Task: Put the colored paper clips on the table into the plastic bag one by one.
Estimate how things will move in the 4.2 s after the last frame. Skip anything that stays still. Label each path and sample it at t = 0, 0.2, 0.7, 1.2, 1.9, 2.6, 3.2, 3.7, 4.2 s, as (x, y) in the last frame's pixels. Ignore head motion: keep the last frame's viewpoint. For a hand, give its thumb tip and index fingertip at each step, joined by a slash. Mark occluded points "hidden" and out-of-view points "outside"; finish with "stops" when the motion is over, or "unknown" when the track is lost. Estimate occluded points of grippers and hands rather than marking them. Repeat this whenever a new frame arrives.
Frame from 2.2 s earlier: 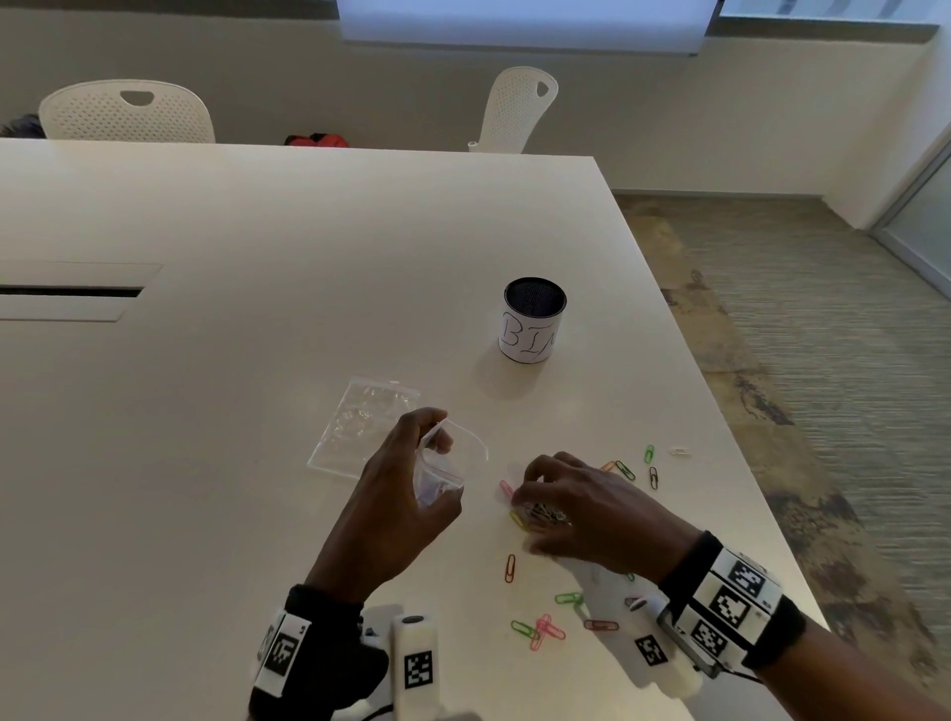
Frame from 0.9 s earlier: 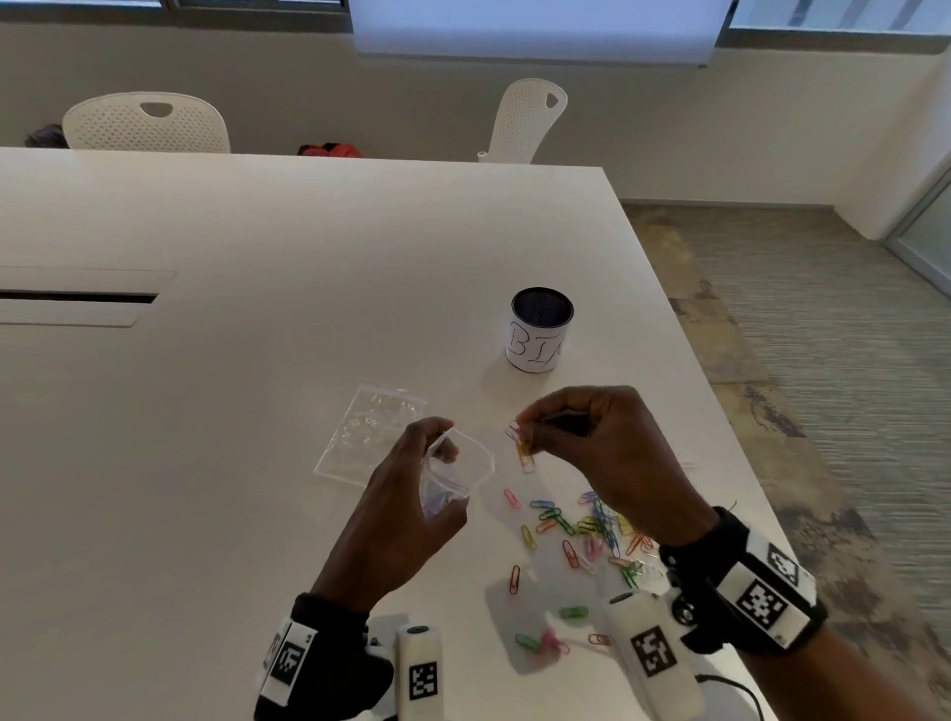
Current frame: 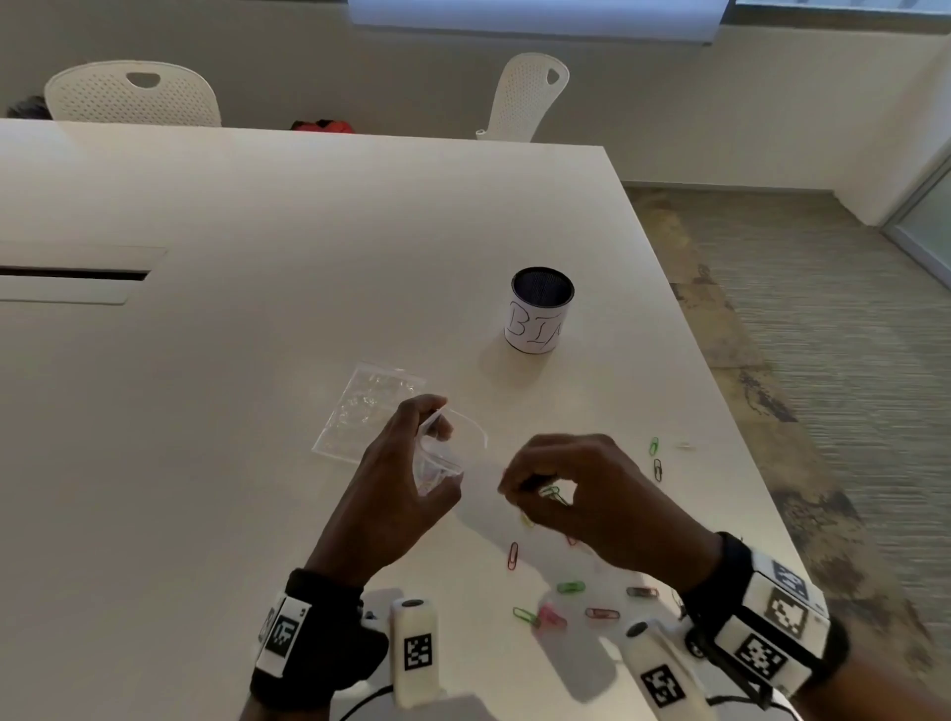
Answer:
bunch of colored paper clips: (556, 497) (556, 497) (556, 497) (556, 497) (537, 497) (571, 510) (615, 468) (609, 516) (609, 516)
right hand: (513, 501)/(500, 488) (526, 592)/(496, 549) (542, 575)/(532, 574) (601, 622)/(567, 601) (527, 512)/(515, 485) (559, 537)/(526, 487) (566, 503)/(544, 497) (551, 445)/(545, 432) (453, 437)/(440, 418)

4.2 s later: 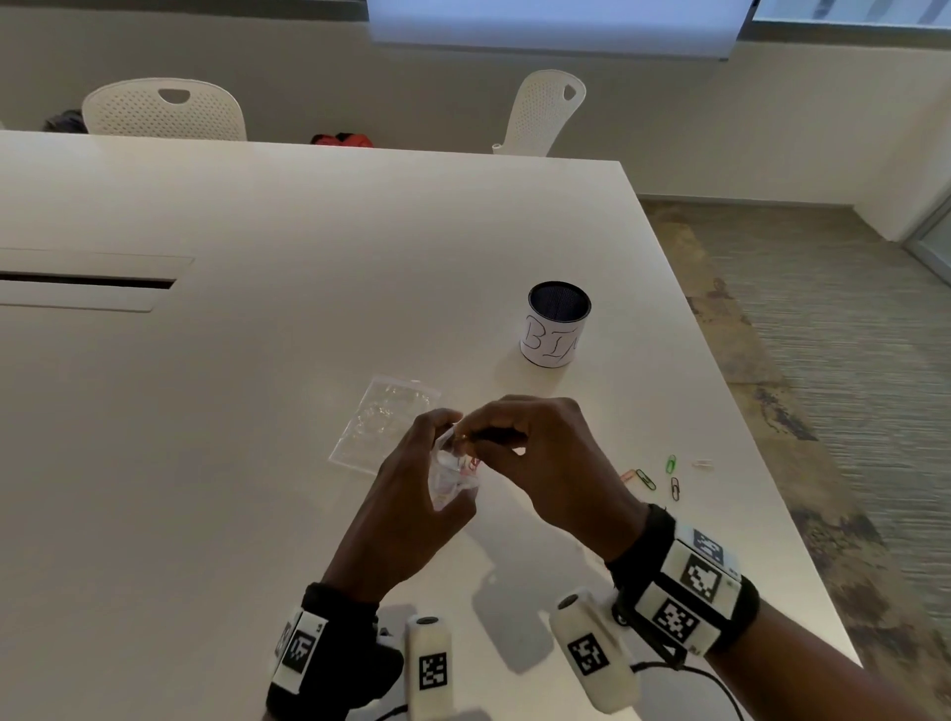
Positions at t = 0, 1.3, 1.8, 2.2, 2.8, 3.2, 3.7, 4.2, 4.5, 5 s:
clear plastic zip bag: (453, 470) (486, 467) (482, 465) (482, 467) (471, 464) (467, 469) (479, 465) (482, 468) (479, 468) (472, 467)
bunch of colored paper clips: (625, 534) (625, 534) (603, 518) (634, 536) (633, 537) (633, 538) (632, 539) (632, 539) (638, 546) (590, 508)
left hand: (480, 490)/(462, 422) (489, 497)/(487, 423) (485, 499)/(480, 423) (486, 496)/(479, 419) (492, 493)/(473, 414) (483, 494)/(470, 417) (481, 496)/(475, 420) (483, 500)/(481, 425) (479, 499)/(479, 427) (471, 497)/(470, 423)
right hand: (470, 451)/(458, 431) (635, 488)/(633, 462) (609, 516)/(599, 506) (629, 502)/(622, 486) (507, 454)/(503, 435) (494, 445)/(484, 433) (665, 504)/(670, 481) (688, 665)/(722, 564) (647, 605)/(678, 523) (606, 525)/(602, 509)

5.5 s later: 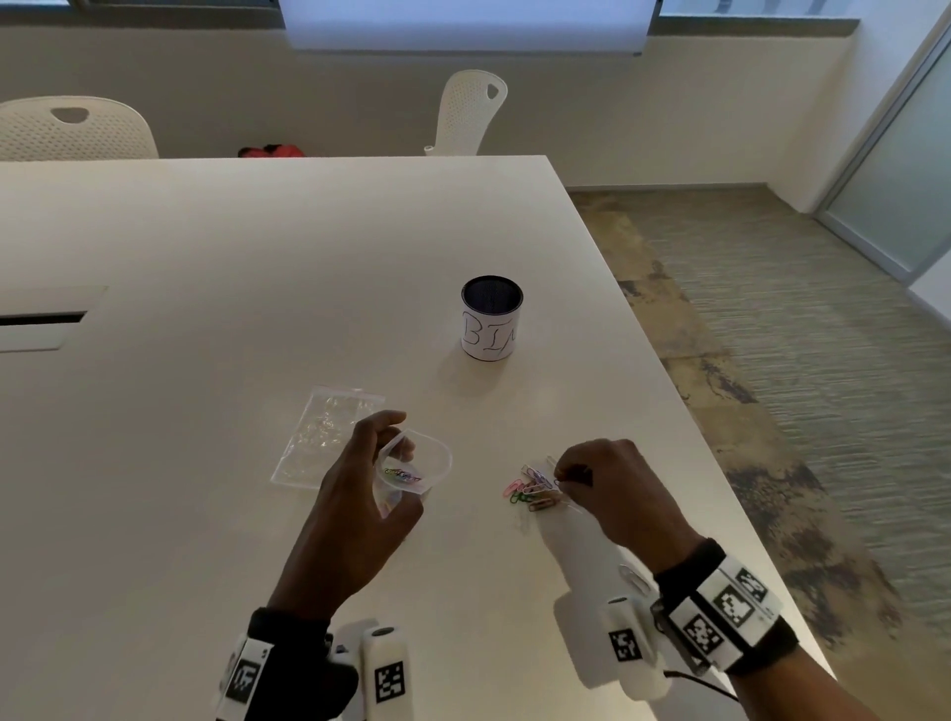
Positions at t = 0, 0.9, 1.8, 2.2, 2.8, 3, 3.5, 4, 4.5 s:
left hand: (418, 500)/(404, 421) (421, 492)/(407, 414) (442, 487)/(425, 435) (441, 487)/(427, 434) (440, 487)/(424, 434) (436, 486)/(422, 435) (443, 491)/(423, 431) (439, 487)/(422, 435) (433, 490)/(419, 437)
right hand: (564, 484)/(560, 486) (410, 469)/(392, 458) (536, 444)/(536, 413) (517, 520)/(519, 455) (550, 475)/(542, 482) (555, 467)/(552, 465) (424, 466)/(416, 463) (477, 417)/(473, 415) (662, 501)/(651, 497)

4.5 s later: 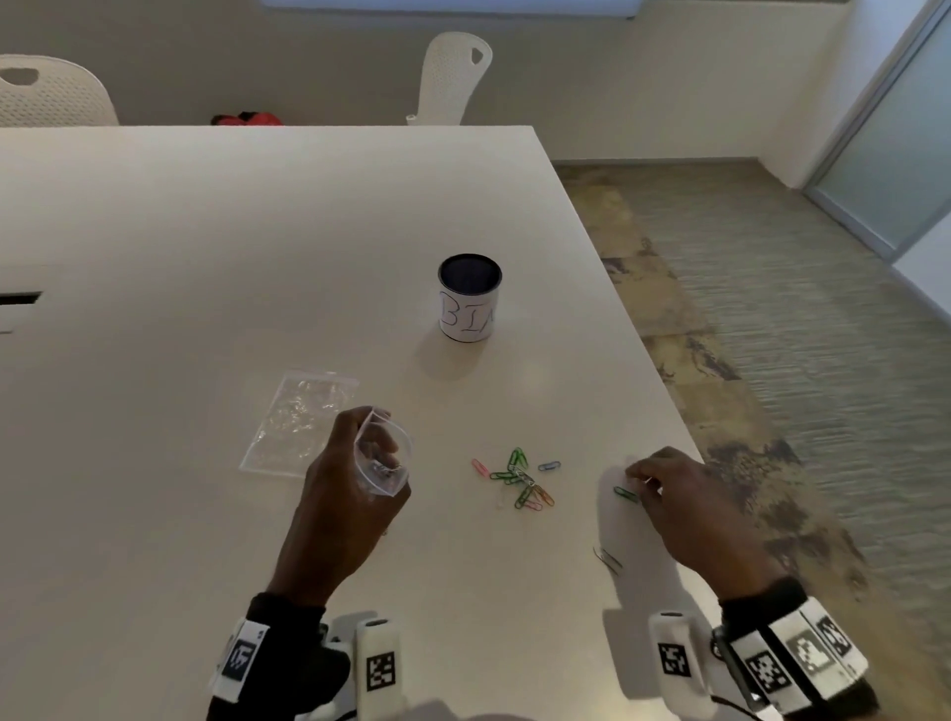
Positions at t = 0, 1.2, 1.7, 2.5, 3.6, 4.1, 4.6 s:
bunch of colored paper clips: (520, 480) (520, 480) (516, 484) (505, 486) (505, 486) (492, 482) (499, 481)
right hand: (639, 484)/(628, 479) (549, 510)/(554, 478) (508, 502)/(507, 477) (463, 443)/(461, 432) (513, 531)/(530, 437) (489, 500)/(481, 487) (518, 478)/(499, 476)

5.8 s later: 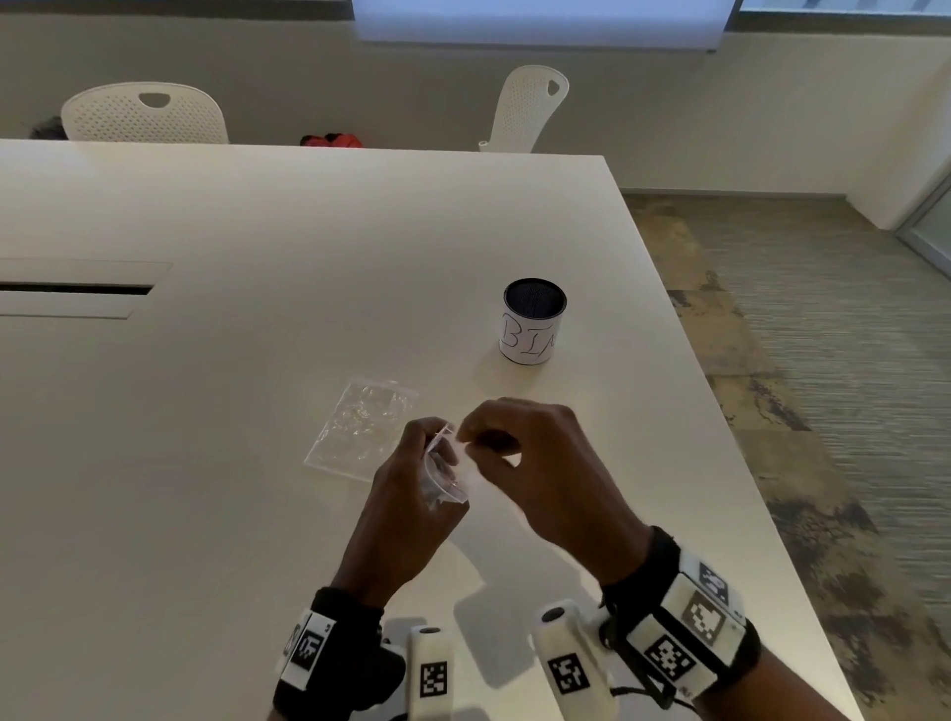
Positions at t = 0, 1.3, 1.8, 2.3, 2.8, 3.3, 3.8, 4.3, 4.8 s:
bunch of colored paper clips: hidden hidden hidden (575, 497) (471, 444) hidden hidden hidden hidden
right hand: (469, 452)/(459, 445) (568, 532)/(524, 513) (565, 519)/(565, 538) (578, 498)/(578, 493) (480, 445)/(493, 431) (469, 441)/(459, 428) (568, 531)/(565, 519) (562, 531)/(557, 526) (511, 463)/(508, 456)

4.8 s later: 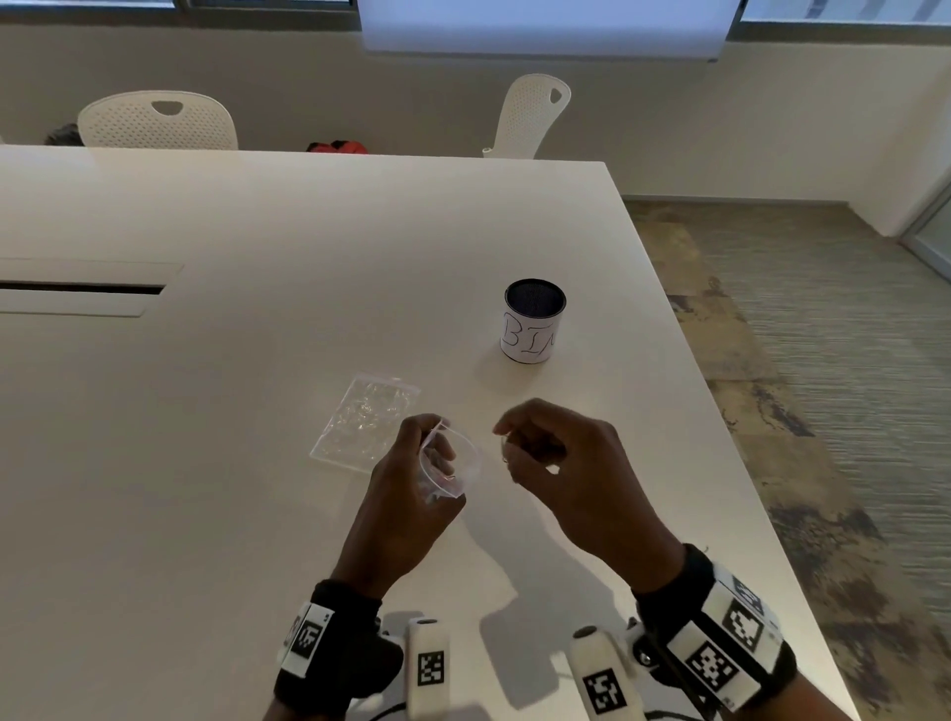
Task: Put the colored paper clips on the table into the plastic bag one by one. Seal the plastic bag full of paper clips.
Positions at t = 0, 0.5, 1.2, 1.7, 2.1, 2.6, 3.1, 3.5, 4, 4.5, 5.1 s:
clear plastic zip bag: (447, 462) (426, 462) (451, 460) (484, 455) (513, 473) (522, 481) (524, 529) (523, 528) (524, 530) (522, 533) (505, 463)
bunch of colored paper clips: hidden hidden (458, 488) (482, 478) (508, 486) (519, 488) (521, 560) (520, 556) (522, 556) (520, 556) (502, 473)
left hand: (463, 488)/(450, 431) (460, 487)/(437, 419) (415, 438)/(419, 434) (441, 433)/(445, 423) (469, 452)/(473, 437) (486, 475)/(490, 466) (513, 478)/(507, 468) (518, 473)/(515, 470) (520, 477)/(519, 470) (519, 476)/(514, 471) (483, 452)/(487, 441)
right hand: (509, 452)/(506, 445) (425, 493)/(430, 453) (474, 445)/(472, 449) (545, 433)/(538, 423) (578, 450)/(582, 428) (578, 472)/(586, 449) (566, 479)/(574, 451) (564, 473)/(578, 449) (553, 476)/(575, 438) (531, 477)/(551, 442) (546, 439)/(536, 429)

